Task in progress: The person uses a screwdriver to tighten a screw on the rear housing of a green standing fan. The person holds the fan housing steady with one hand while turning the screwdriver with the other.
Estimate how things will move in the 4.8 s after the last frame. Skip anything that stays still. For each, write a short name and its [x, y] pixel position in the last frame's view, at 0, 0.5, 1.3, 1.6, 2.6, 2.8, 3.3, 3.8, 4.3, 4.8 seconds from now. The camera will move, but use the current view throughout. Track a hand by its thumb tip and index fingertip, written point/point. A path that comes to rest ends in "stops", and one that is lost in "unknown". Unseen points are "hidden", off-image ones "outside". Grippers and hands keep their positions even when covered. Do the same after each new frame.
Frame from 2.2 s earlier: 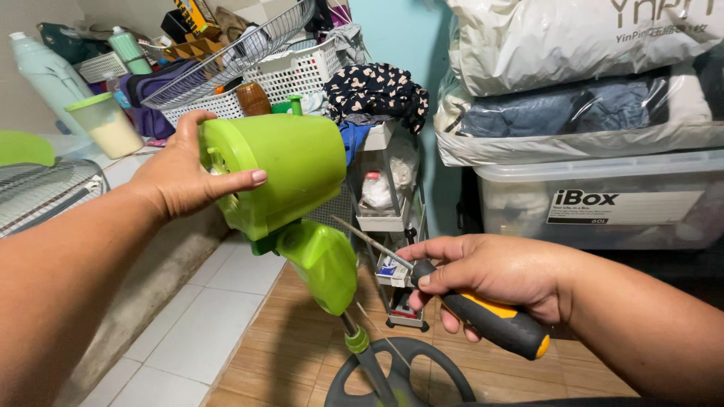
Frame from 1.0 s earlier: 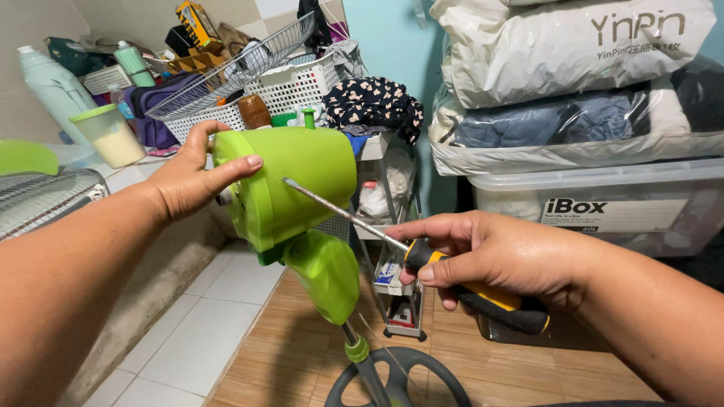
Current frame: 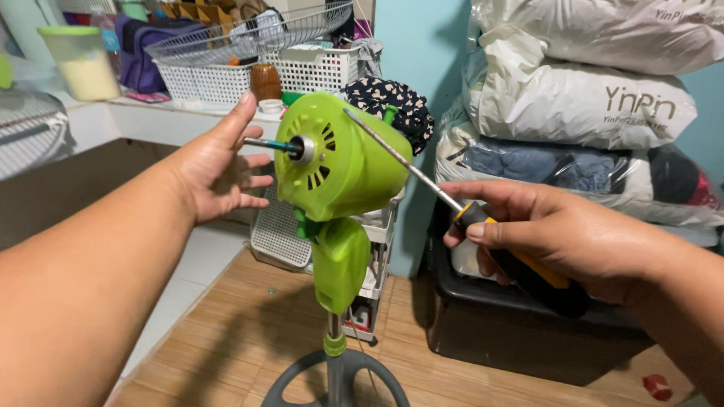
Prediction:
black and yellow screwdriver: [481, 224] [501, 207] [485, 183] [492, 181] [401, 187] [403, 212] [408, 211] [404, 221] [425, 194] [434, 208]
green standing fan: [339, 187] [330, 194] [325, 197] [325, 198] [291, 270] stops
left hand: [247, 97]/[263, 132] [294, 165]/[292, 167] [306, 189]/[284, 169] [308, 190]/[278, 174] [331, 143]/[311, 135] [345, 155]/[332, 148] [351, 164]/[342, 152] [361, 180]/[348, 171] [306, 129]/[284, 121] [271, 135]/[267, 141]
right hand: [477, 230]/[446, 199] [491, 198]/[465, 168] [483, 184]/[458, 138] [493, 173]/[459, 139] [378, 150]/[358, 137] [371, 171]/[358, 169] [375, 168]/[364, 171] [376, 162]/[367, 181] [406, 153]/[394, 155] [406, 178]/[403, 164]

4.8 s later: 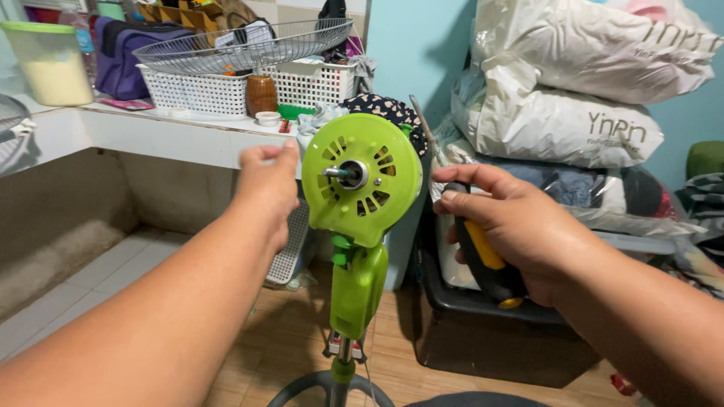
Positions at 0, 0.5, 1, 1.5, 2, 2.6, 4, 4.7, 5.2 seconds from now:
black and yellow screwdriver: [469, 226] [450, 240] [424, 202] [559, 227] [544, 294] [539, 284] [549, 277] [562, 229] [550, 225]
green standing fan: [362, 209] [368, 206] [348, 219] [355, 215] [385, 246] [386, 234] [377, 220] [379, 197] [378, 214]
left hand: [294, 146]/[285, 152] [325, 160]/[324, 160] [315, 181]/[301, 167] [339, 191]/[324, 191] [367, 196]/[340, 173] [370, 195]/[356, 175] [423, 187]/[437, 197] [397, 192]/[403, 213] [346, 144]/[332, 130]
right hand: [445, 197]/[436, 183] [420, 205]/[421, 167] [400, 210]/[399, 163] [547, 245]/[533, 203] [541, 290]/[499, 271] [533, 282]/[497, 265] [554, 258]/[505, 258] [581, 265]/[573, 220] [583, 263]/[570, 216]

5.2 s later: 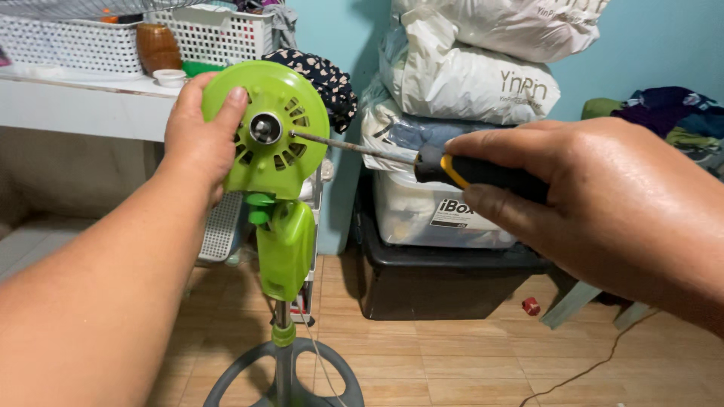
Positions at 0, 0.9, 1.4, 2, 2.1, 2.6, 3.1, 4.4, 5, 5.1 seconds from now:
black and yellow screwdriver: [447, 167] [435, 187] [439, 204] [414, 237] [404, 235] [414, 226] [435, 207] [426, 200] stops
left hand: [241, 95]/[225, 79] [242, 96]/[223, 80] [234, 103]/[204, 84] [246, 134]/[203, 147] [244, 129]/[207, 144] [250, 130]/[227, 141] [241, 131]/[222, 154] [246, 139]/[228, 154] [255, 136]/[211, 141] [256, 135]/[209, 123]
right hand: [475, 201]/[466, 157] [459, 194]/[456, 191] [469, 197]/[451, 210] [432, 242]/[418, 236] [423, 250]/[417, 236] [422, 272]/[433, 225] [465, 220]/[465, 204] [451, 215]/[456, 197] [445, 207]/[446, 194] [451, 208]/[451, 199]

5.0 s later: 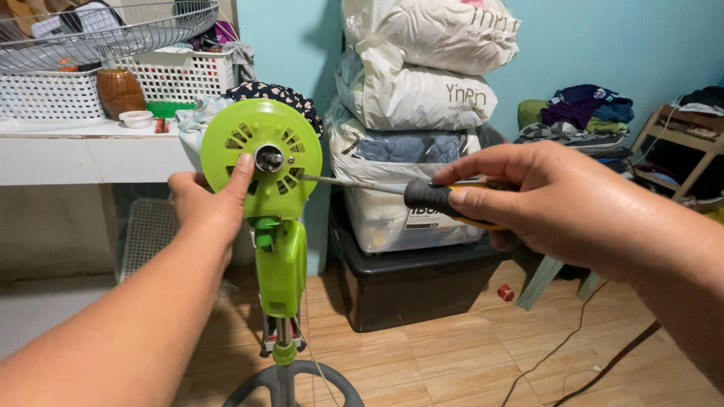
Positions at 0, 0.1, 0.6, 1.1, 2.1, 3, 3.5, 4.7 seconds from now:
black and yellow screwdriver: [423, 196] [424, 196] [435, 185] [419, 197] [418, 204] [417, 189] [417, 201] [416, 197]
green standing fan: [269, 194] [268, 194] [284, 203] [284, 201] [289, 201] stops
left hand: [249, 160]/[201, 171] [249, 160]/[198, 154] [272, 188]/[255, 126] [280, 181]/[275, 150] [284, 180]/[278, 148] [283, 177]/[275, 146] [283, 177]/[273, 145] [278, 181]/[265, 149]
right hand: [447, 196]/[442, 187] [451, 196]/[445, 190] [466, 189]/[460, 177] [448, 216]/[444, 198] [433, 233]/[433, 201] [435, 225]/[421, 179] [440, 243]/[407, 175] [437, 219]/[424, 186]

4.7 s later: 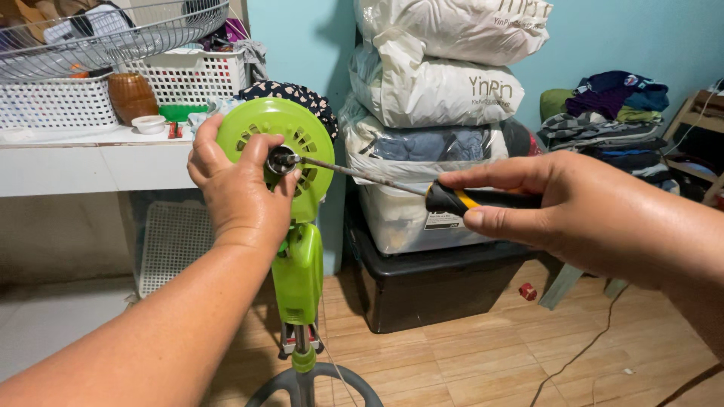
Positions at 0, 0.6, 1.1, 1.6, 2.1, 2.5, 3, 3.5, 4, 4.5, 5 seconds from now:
black and yellow screwdriver: [441, 199] [439, 216] [438, 224] [436, 218] [428, 221] [425, 227] [424, 227] [412, 229] [375, 200] [420, 193] [432, 191]
green standing fan: [305, 198] [309, 197] [313, 198] [312, 199] [311, 197] [312, 196] [313, 194] [313, 193] [324, 203] [298, 192] [299, 191]
left hand: [294, 182]/[282, 149] [299, 177]/[290, 145] [303, 187]/[294, 145] [304, 180]/[293, 145] [300, 178]/[290, 145] [301, 176]/[294, 145] [302, 176]/[295, 147] [301, 173]/[294, 147] [312, 185]/[298, 158] [284, 192]/[224, 139] [283, 186]/[226, 158]
right hand: [465, 224]/[450, 188] [451, 216]/[454, 207] [448, 223]/[451, 216] [458, 233]/[457, 213] [420, 237]/[422, 187] [436, 226]/[424, 223] [430, 237]/[427, 219] [419, 228]/[405, 227] [408, 184]/[389, 221] [445, 204]/[427, 183] [468, 217]/[454, 184]

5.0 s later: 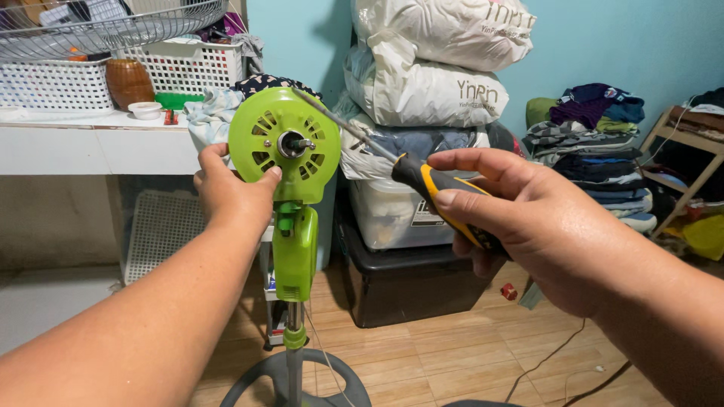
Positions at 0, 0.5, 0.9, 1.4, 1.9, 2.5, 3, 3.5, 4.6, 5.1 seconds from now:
black and yellow screwdriver: [414, 175] [434, 192] [434, 196] [426, 201] [423, 201] [430, 201] [428, 203] [422, 213] [419, 205] [421, 213]
left hand: [277, 175]/[223, 147] [290, 163]/[281, 125] [285, 157]/[285, 147] [279, 165]/[281, 161] [277, 161]/[276, 148] [282, 161]/[282, 151] [277, 150]/[276, 148] [284, 166]/[284, 166] [304, 238]/[295, 238] [297, 187]/[276, 183]
right hand: [445, 197]/[434, 171] [473, 207]/[462, 190] [477, 212]/[460, 197] [466, 210]/[449, 201] [462, 209]/[444, 204] [471, 209]/[450, 203] [467, 211]/[447, 205] [461, 222]/[448, 215] [457, 206]/[433, 208] [467, 205]/[435, 225]

